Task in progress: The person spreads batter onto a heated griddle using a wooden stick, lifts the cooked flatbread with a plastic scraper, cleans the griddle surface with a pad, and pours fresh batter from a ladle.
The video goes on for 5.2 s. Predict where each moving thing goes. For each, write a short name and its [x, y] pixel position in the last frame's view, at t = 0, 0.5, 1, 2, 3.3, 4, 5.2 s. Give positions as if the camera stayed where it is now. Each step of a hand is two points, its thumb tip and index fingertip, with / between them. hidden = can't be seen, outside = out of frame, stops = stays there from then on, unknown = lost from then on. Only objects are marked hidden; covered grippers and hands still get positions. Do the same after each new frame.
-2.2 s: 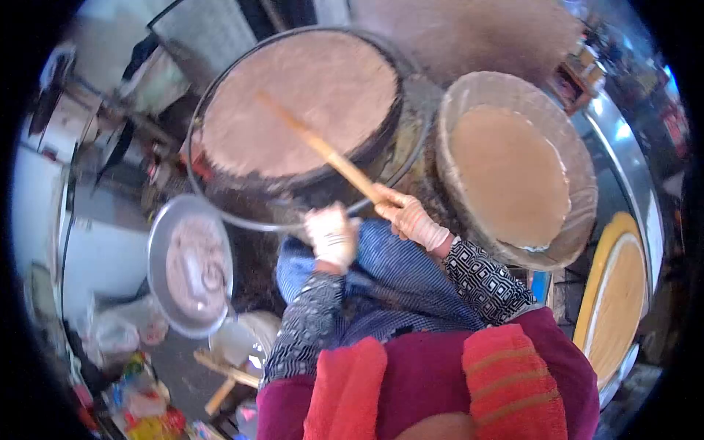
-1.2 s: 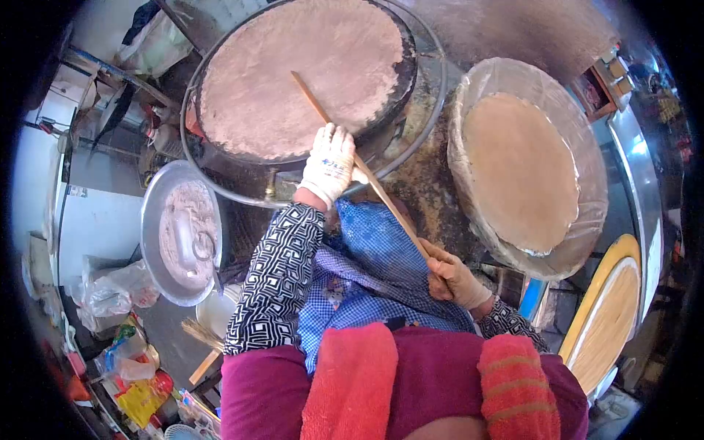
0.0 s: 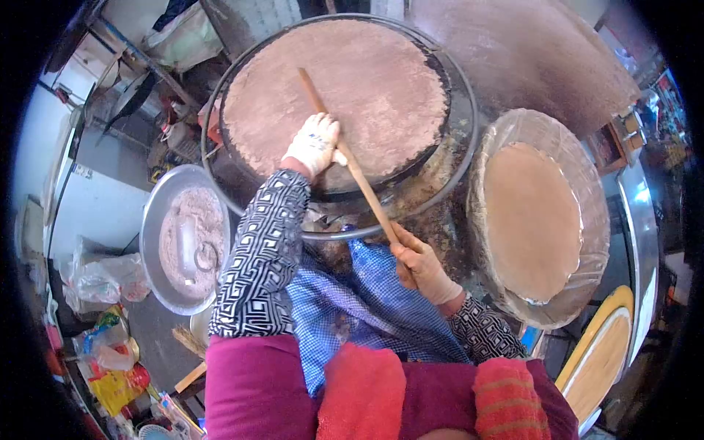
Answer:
long flat wooden stick: [354, 167] [330, 211] [318, 228] [353, 176] [420, 210] [327, 203] [389, 153]
left hand: [345, 156]/[337, 124] [285, 240]/[270, 214] [374, 249]/[361, 233] [334, 160]/[322, 126] [422, 215]/[399, 172] [303, 242]/[294, 230] [384, 146]/[381, 114]
right hand: [395, 247]/[389, 228] [416, 281]/[415, 255] [402, 300]/[401, 275] [411, 262]/[402, 244] [473, 312]/[468, 293] [410, 297]/[409, 268] [414, 230]/[409, 214]

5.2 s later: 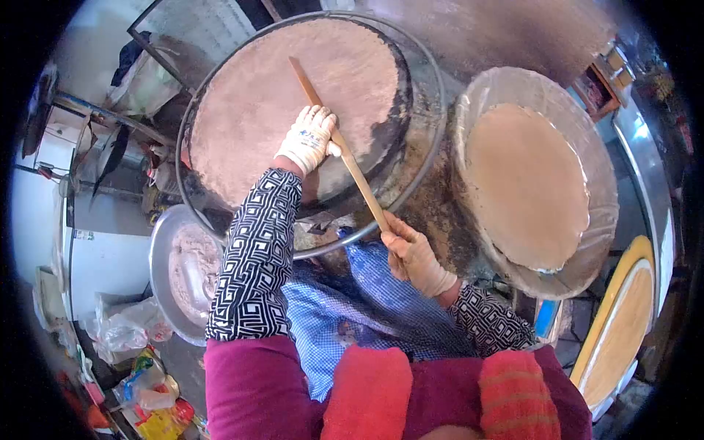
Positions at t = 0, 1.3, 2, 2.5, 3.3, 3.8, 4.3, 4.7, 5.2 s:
long flat wooden stick: [347, 156] [340, 175] [277, 241] [403, 195] [279, 215] [339, 217] [363, 189] [313, 216] [384, 99]
round black rotating griddle with metal ring: [303, 119] [303, 119] [303, 119] [303, 119] [294, 125] [299, 126] [299, 126] [299, 126] [288, 129]
left hand: [343, 149]/[333, 116] [333, 174]/[326, 130] [269, 242]/[243, 209] [399, 206]/[387, 159] [286, 254]/[275, 247] [357, 261]/[322, 217] [365, 205]/[344, 159] [257, 265]/[244, 243] [300, 256]/[298, 256]
right hand: [385, 234]/[381, 216] [376, 261]/[372, 240] [347, 304]/[342, 274] [448, 300]/[441, 278] [357, 293]/[351, 268] [427, 315]/[425, 288] [426, 277]/[422, 253] [408, 298]/[403, 271] [421, 187]/[422, 159]

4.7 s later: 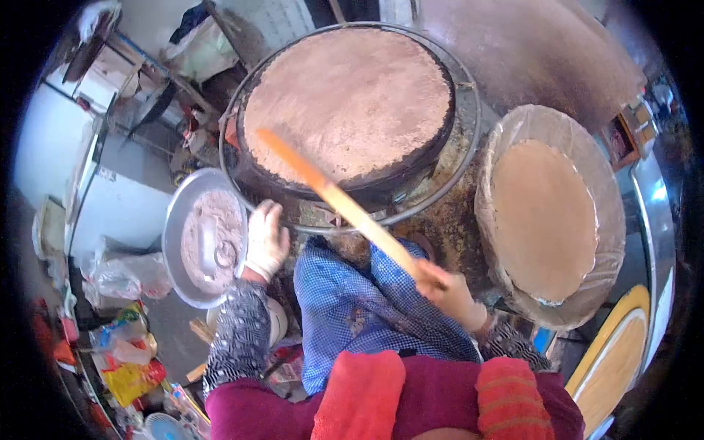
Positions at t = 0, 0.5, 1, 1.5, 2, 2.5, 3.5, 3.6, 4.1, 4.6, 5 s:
long flat wooden stick: [343, 203] [431, 111] [318, 182] [324, 132] [276, 353] hidden hidden [251, 357] stops
blue plastic scraper: [542, 340] [542, 340] [542, 340] [542, 340] [542, 340] [542, 340] [513, 228] [503, 234] [356, 198] [361, 200] [354, 195]
round black rotating griddle with metal ring: [348, 117] [338, 120] [339, 124] [339, 124] [339, 124] [339, 124] [339, 124] [339, 124] [339, 124] [340, 141] [327, 132]
left hand: [286, 231]/[279, 207] [327, 234]/[324, 234] [371, 297]/[361, 287] [346, 294]/[336, 283] [348, 294]/[339, 274] [320, 265]/[294, 250] [307, 268]/[286, 255] [303, 273]/[282, 260] [285, 262]/[264, 245] [220, 194]/[219, 171] [257, 218]/[250, 212]
right hand: [421, 289]/[421, 263] [452, 190]/[456, 166] [384, 259]/[376, 234] [376, 214]/[372, 190] [286, 415]/[247, 380] [515, 341]/[524, 337] [514, 265]/[499, 243] [478, 259]/[465, 238] [372, 193]/[362, 187] [370, 190]/[365, 184] [363, 185]/[358, 180]

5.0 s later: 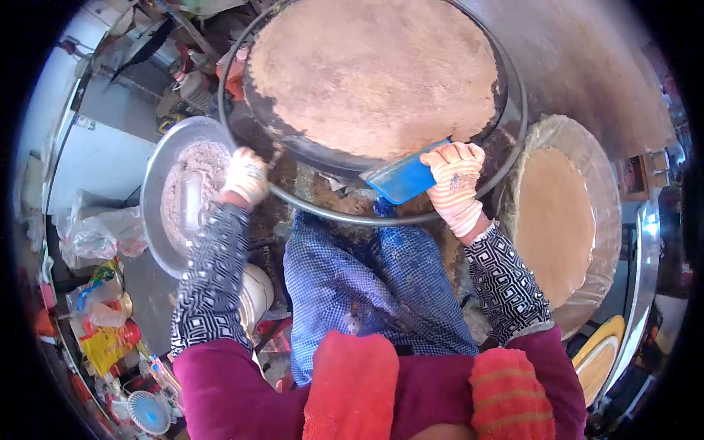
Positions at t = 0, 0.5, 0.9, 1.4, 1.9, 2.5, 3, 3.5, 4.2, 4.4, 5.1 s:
blue plastic scraper: [407, 174] [409, 178] [394, 176] [386, 168] [385, 168] [364, 158] [378, 173] [394, 179] [365, 164] [363, 172] [352, 164]
round black rotating griddle with metal ring: [372, 88] [377, 96] [377, 96] [377, 96] [377, 96] [377, 96] [377, 96] [377, 90] [395, 73] stops
left hand: [267, 180]/[259, 172] [404, 293]/[398, 254] [351, 260]/[329, 232] [345, 265]/[323, 239] [348, 264]/[326, 237] [351, 261]/[329, 234] [265, 208]/[240, 189] [250, 172]/[254, 145] [376, 278]/[364, 246] [342, 268]/[323, 242] [362, 264]/[344, 238]
right hand: [427, 167]/[424, 161] [437, 169]/[430, 162] [422, 163]/[421, 160] [420, 160]/[412, 153] [414, 150]/[415, 149] [406, 156]/[389, 149] [416, 162]/[403, 160] [426, 168]/[412, 160] [399, 172]/[391, 157] [398, 175]/[389, 160] [387, 165]/[381, 156]

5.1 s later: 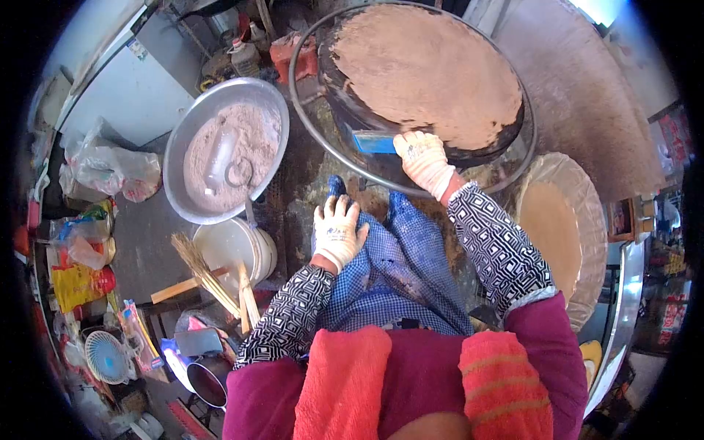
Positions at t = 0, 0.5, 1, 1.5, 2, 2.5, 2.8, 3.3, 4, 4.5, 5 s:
blue plastic scraper: [377, 142] [387, 145] [399, 148] [406, 138] [424, 138] [433, 137] [440, 134] [442, 128] [482, 127] [493, 242] [480, 260]
round black rotating griddle with metal ring: [420, 88] [420, 88] [420, 88] [446, 104] [462, 119] [462, 119] [462, 119] [462, 119] [462, 119] [462, 119] [469, 159]
left hand: [364, 228]/[355, 203] [365, 236]/[356, 213] [312, 181]/[308, 153] [424, 219]/[417, 220] [327, 169]/[320, 155] [457, 264]/[450, 257] [400, 275]/[397, 248] [395, 278]/[391, 253] [390, 296]/[388, 273] [366, 248]/[359, 228] [361, 195]/[352, 184]
right hand: [403, 150]/[399, 143] [412, 144]/[407, 139] [412, 140]/[411, 136] [408, 142]/[407, 130] [412, 134]/[411, 125] [417, 137]/[416, 124] [420, 131]/[421, 122] [431, 119]/[430, 116] [484, 114]/[483, 106] [508, 244]/[504, 231] [465, 242]/[467, 227]

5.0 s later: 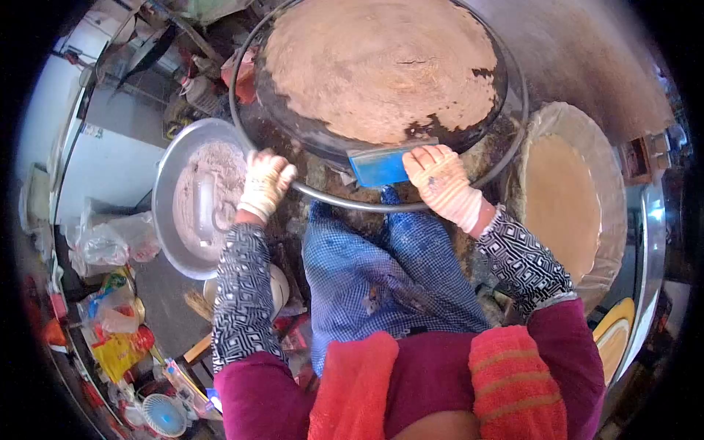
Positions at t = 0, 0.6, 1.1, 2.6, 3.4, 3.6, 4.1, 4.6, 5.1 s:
blue plastic scraper: [385, 165] [429, 106] [424, 122] [547, 330] [543, 306] stops
large thin brown flatbread: [380, 68] [380, 68] [389, 27] [343, 50] [352, 55] [352, 70] [557, 129] [585, 168] [542, 178]
round black rotating griddle with metal ring: [380, 82] [413, 52] [413, 52] [413, 52] [413, 52] [413, 52] [413, 52] [372, 39] [394, 41]
left hand: [293, 169]/[285, 163] [361, 124]/[335, 81] [369, 49]/[369, 46] [317, 91]/[296, 74] [336, 105]/[317, 85] [350, 130]/[337, 110] [304, 176]/[296, 149] [290, 158]/[284, 152] [264, 161]/[265, 160]
right hand: [416, 173]/[409, 154] [457, 123]/[453, 112] [446, 138]/[437, 119] [527, 349]/[532, 348] [463, 124]/[453, 129] [444, 87]/[441, 88] [629, 77]/[632, 86] [552, 125]/[554, 123] [504, 190]/[503, 189]

